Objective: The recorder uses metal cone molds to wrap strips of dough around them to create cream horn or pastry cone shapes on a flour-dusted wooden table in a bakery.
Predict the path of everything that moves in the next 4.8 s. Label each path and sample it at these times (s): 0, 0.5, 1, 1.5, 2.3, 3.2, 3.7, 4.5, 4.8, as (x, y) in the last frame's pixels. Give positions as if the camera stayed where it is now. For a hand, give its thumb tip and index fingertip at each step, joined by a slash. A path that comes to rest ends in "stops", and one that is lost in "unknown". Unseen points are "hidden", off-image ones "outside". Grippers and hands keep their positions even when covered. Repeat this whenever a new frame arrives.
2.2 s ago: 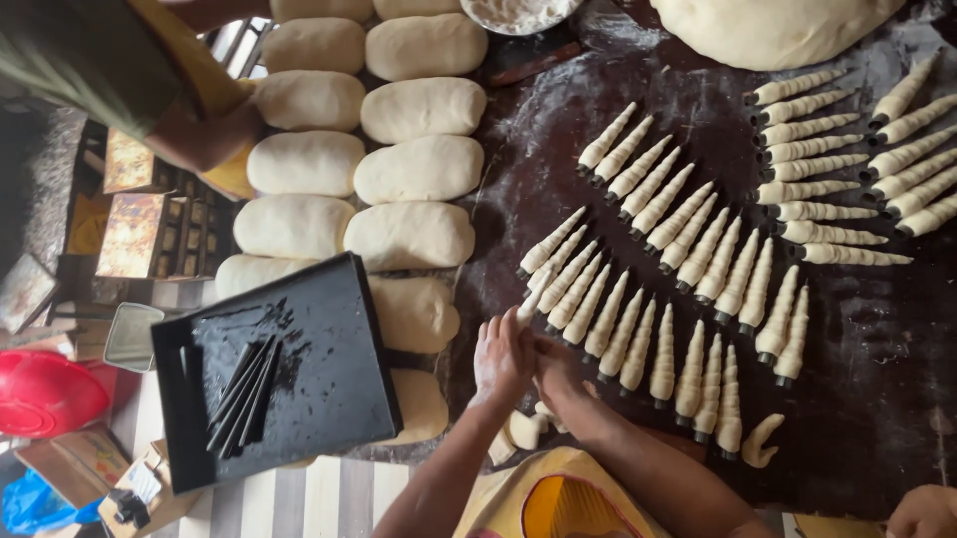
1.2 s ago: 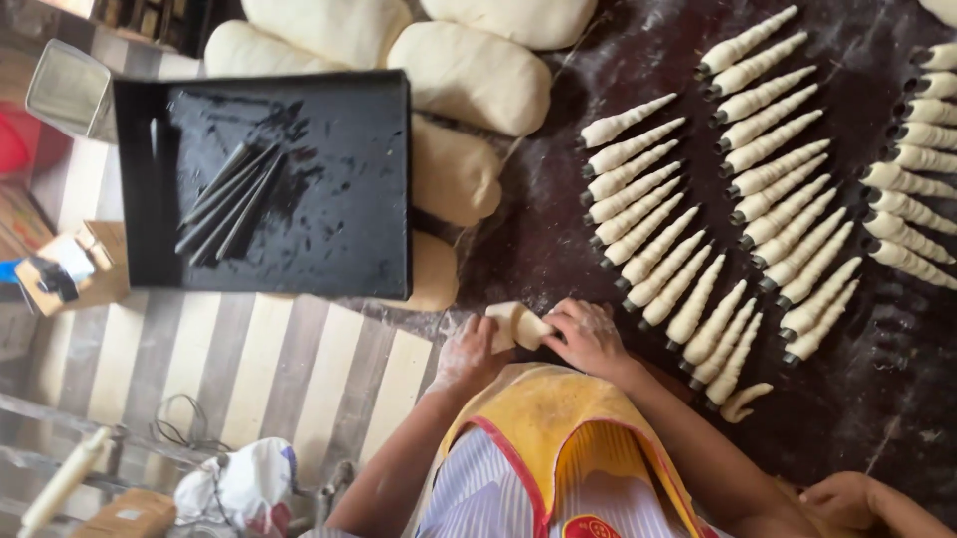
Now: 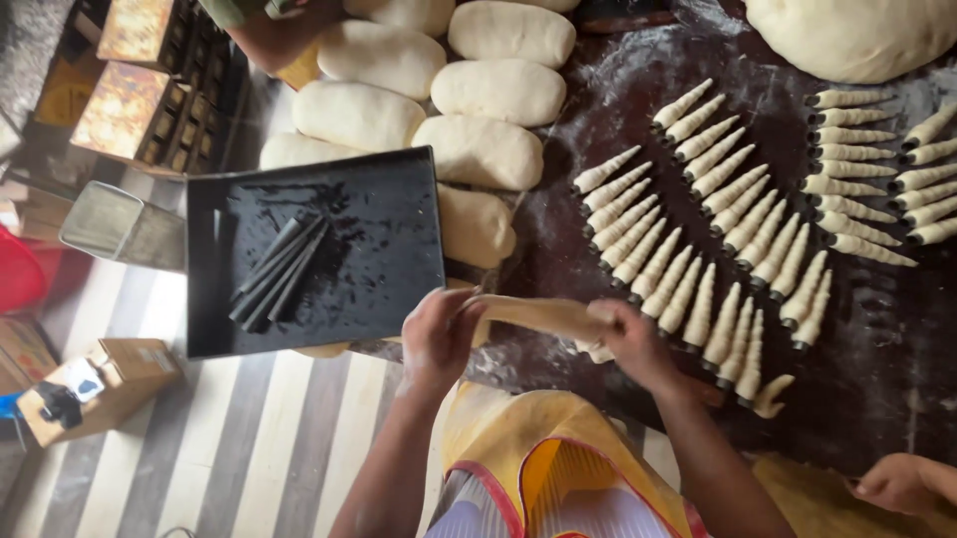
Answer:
dough strip: (538, 314) (524, 334) (497, 355) (514, 334) (512, 288) (501, 249) (504, 249) (563, 331) (566, 336)
left hand: (476, 297)/(471, 290) (527, 308)/(531, 294) (514, 311)/(518, 301) (506, 294)/(508, 284) (493, 216)/(490, 207) (452, 122)/(442, 112) (445, 120)/(442, 112) (342, 235)/(341, 230) (273, 236)/(248, 210)
right hand: (598, 328)/(595, 307) (515, 331)/(510, 328) (507, 341)/(506, 323) (501, 337)/(492, 330) (501, 347)/(494, 342) (517, 357)/(519, 367) (522, 356)/(531, 373) (541, 318)/(529, 315) (548, 318)/(536, 318)

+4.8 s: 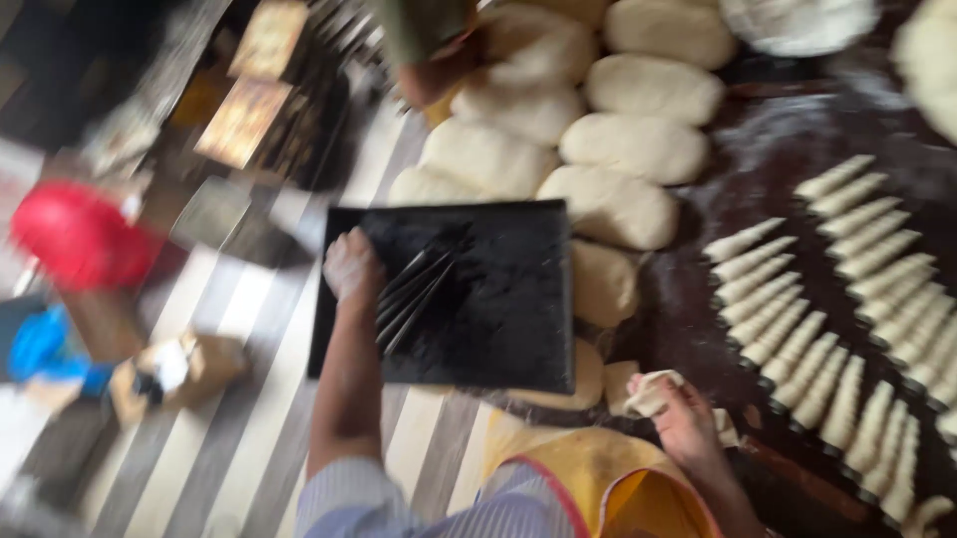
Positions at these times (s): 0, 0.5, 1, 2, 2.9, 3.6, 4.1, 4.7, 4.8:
dough strip: (652, 393) (648, 395) (651, 402) (642, 389) (667, 379) (667, 376) (672, 381) (686, 386) (682, 388)
metal cone mold: (363, 249) (401, 216) (654, 395) (626, 387) (657, 391) (660, 380) (660, 386) (669, 392) (674, 391)
left hand: (377, 263)/(358, 234) (410, 247)/(408, 211) (610, 401)/(617, 383) (588, 400)/(601, 399) (621, 403)/(615, 393) (618, 400)/(615, 391) (615, 395)/(616, 388) stops
right hand: (668, 381)/(651, 378) (665, 383)/(651, 375) (662, 395)/(651, 379) (668, 375)/(650, 360) (659, 386)/(643, 366) (657, 392)/(637, 375) (649, 393)/(637, 374) (649, 401)/(649, 381) (647, 401)/(648, 378)

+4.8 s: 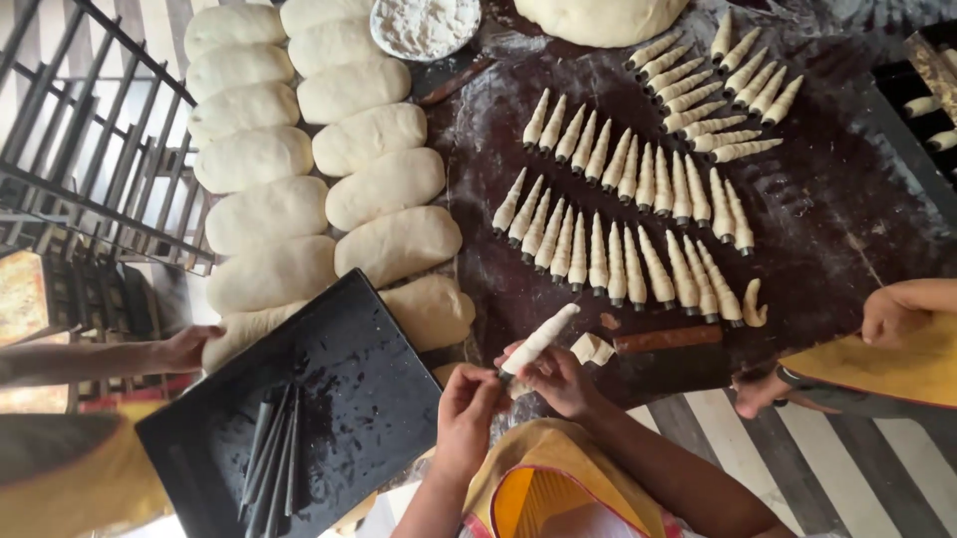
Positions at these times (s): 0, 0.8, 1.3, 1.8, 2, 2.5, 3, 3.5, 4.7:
dough strip: (538, 341) (549, 333) (547, 327) (534, 318) (530, 321) (530, 322) (511, 337) (484, 315) (702, 256)
metal cone mold: (528, 351) (539, 340) (539, 335) (530, 325) (526, 328) (526, 328) (508, 342) (481, 319) (699, 260)
left hand: (491, 380)/(492, 378) (489, 374)/(489, 369) (488, 372)/(494, 366) (495, 371)/(495, 366) (500, 375)/(494, 371) (497, 374)/(495, 373) (513, 370)/(496, 341) (486, 338)/(473, 327) (701, 292)/(685, 271)
right hand: (522, 370)/(514, 350) (522, 364)/(514, 348) (523, 361)/(514, 343) (523, 360)/(516, 347) (517, 362)/(511, 352) (517, 366)/(512, 357) (503, 393)/(498, 379) (508, 370)/(502, 359) (700, 290)/(678, 288)

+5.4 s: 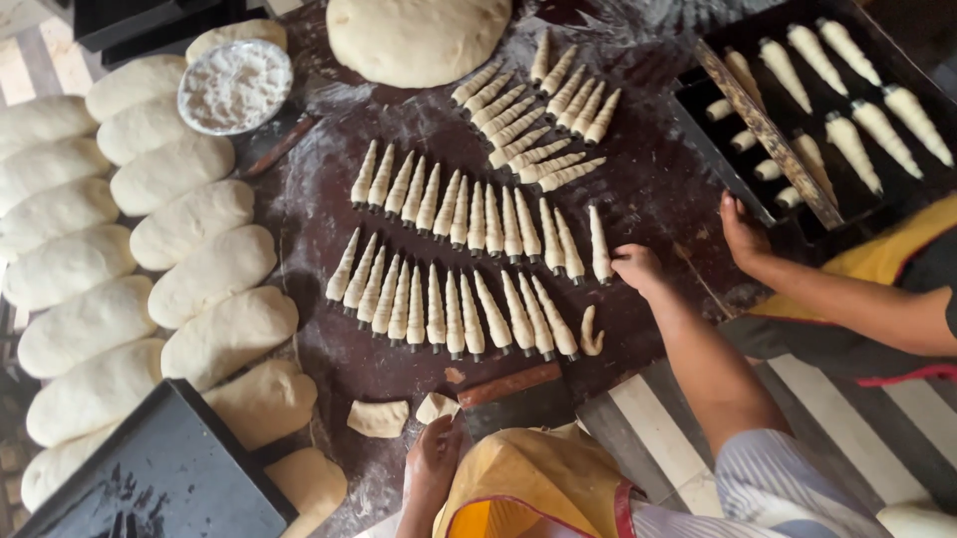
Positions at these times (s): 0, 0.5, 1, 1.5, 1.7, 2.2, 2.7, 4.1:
dough strip: (600, 245) (596, 240) (596, 252) (594, 245) (601, 248) (601, 257) (585, 228) (525, 324)
metal cone mold: (601, 253) (597, 247) (598, 259) (596, 252) (603, 255) (604, 263) (585, 233) (528, 330)
dough strip: (437, 408) (437, 408) (437, 408) (437, 408) (437, 408) (437, 408) (437, 408) (359, 497)
left hand: (458, 435)/(450, 418) (450, 440)/(441, 425) (448, 434)/(440, 417) (447, 436)/(439, 418) (447, 436)/(436, 419) (449, 429)/(438, 413) (409, 447)/(398, 435) (305, 531)/(303, 519)
right hand: (612, 262)/(610, 253) (615, 241)/(620, 239) (601, 276)/(608, 266) (597, 233)/(598, 223) (592, 208)/(591, 200) (585, 214)/(591, 210) (578, 232)/(580, 226) (349, 503)/(343, 486)

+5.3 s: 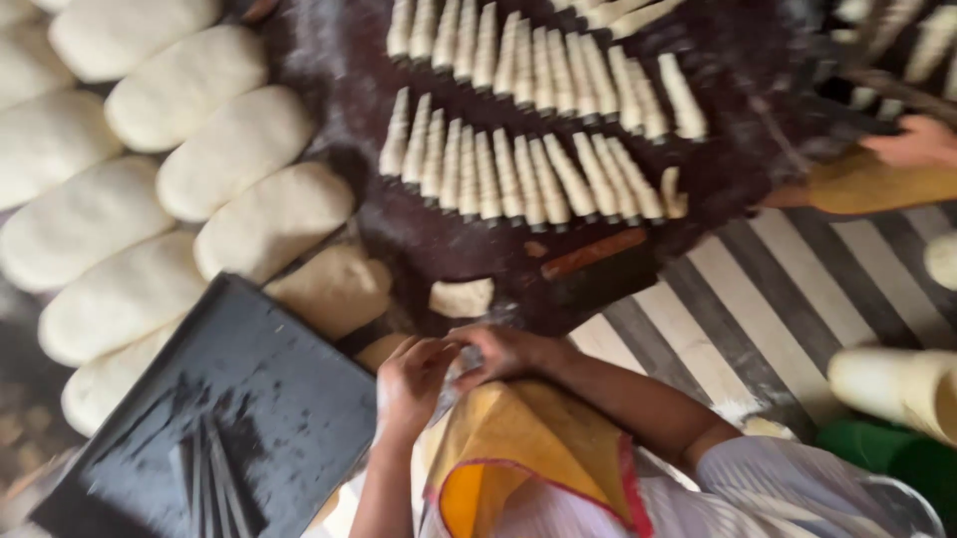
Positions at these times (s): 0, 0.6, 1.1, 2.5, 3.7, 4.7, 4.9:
dough strip: (467, 359) (485, 336) (485, 321) (496, 319) (464, 317) (462, 298) (442, 290)
metal cone mold: (178, 504) (178, 504) hidden (463, 332) (446, 328) (446, 348) (427, 332)
left hand: (450, 351)/(448, 344) (263, 419)/(243, 416) (181, 443)/(167, 439) (444, 373)/(441, 351) (440, 361)/(428, 335) (428, 365)/(439, 361) (414, 357)/(414, 352)
right hand: (463, 389)/(447, 348) (479, 316)/(470, 324) (477, 297)/(467, 312) (499, 303)/(484, 298) (472, 299)/(450, 293) (463, 306)/(438, 301) (459, 308)/(437, 301)

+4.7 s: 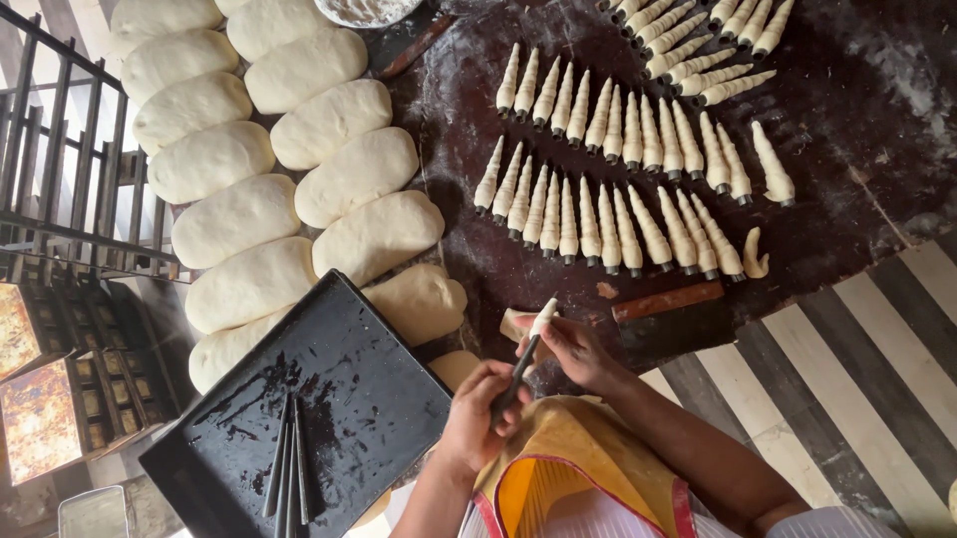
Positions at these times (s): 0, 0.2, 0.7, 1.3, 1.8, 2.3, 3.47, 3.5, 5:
dough strip: (543, 321) (524, 311) (531, 317) (533, 316) (525, 316) (512, 313) (520, 316) (525, 318) (463, 320)
metal cone mold: (522, 363) (506, 345) (520, 359) (515, 341) (509, 344) (503, 338) (514, 331) (517, 331) (457, 333)
left hand: (503, 376)/(513, 374) (491, 366)/(492, 362) (508, 373)/(507, 361) (513, 368)/(502, 354) (506, 363)/(494, 352) (488, 360)/(484, 353) (499, 363)/(494, 360) (501, 363)/(491, 360) (458, 356)/(446, 340)
right hand: (542, 328)/(519, 321) (538, 330)/(519, 321) (534, 331)/(516, 331) (528, 336)/(507, 325) (520, 345)/(501, 331) (524, 344)/(507, 325) (514, 345)/(501, 341) (514, 346)/(500, 341) (514, 319)/(521, 313)

